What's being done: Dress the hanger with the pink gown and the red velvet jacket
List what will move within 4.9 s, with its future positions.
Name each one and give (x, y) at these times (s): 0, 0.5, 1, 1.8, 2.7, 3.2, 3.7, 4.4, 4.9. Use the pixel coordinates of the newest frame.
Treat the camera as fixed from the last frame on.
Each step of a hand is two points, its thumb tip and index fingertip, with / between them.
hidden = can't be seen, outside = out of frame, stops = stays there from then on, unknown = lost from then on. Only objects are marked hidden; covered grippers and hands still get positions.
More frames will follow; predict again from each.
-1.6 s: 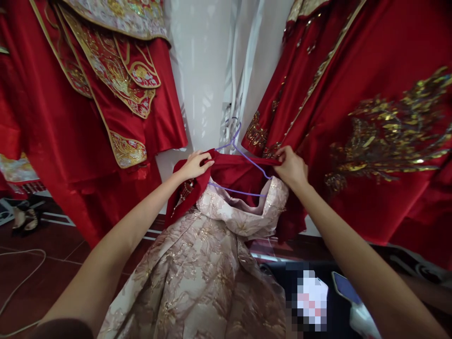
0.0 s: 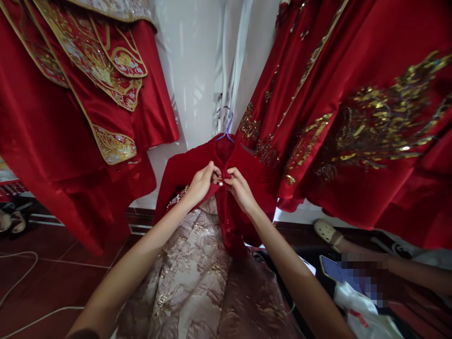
left hand: (216, 167)/(221, 177) (219, 191)/(218, 188) (220, 191)/(220, 191) (212, 206)/(220, 193) (198, 220)/(202, 215) (212, 220)/(211, 216) (208, 214)/(211, 213) (205, 214)/(203, 214) (193, 202)/(188, 196)
right hand: (227, 180)/(227, 177) (226, 189)/(225, 181) (226, 187)/(223, 178) (222, 207)/(229, 188) (239, 216)/(228, 209) (219, 217)/(224, 215) (212, 217)/(212, 209) (214, 214)/(215, 212) (216, 210)/(221, 208)

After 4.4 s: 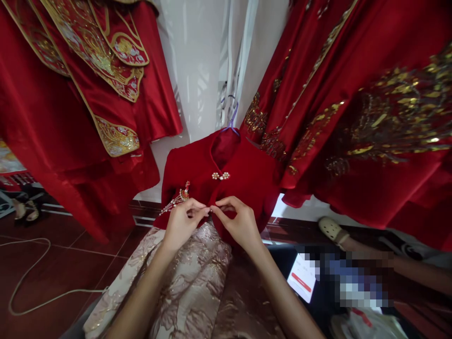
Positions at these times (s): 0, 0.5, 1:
left hand: (206, 207)/(204, 208) (195, 195)/(189, 189) (194, 191)/(193, 184)
right hand: (215, 207)/(217, 206) (217, 203)/(222, 201) (200, 187)/(202, 187)

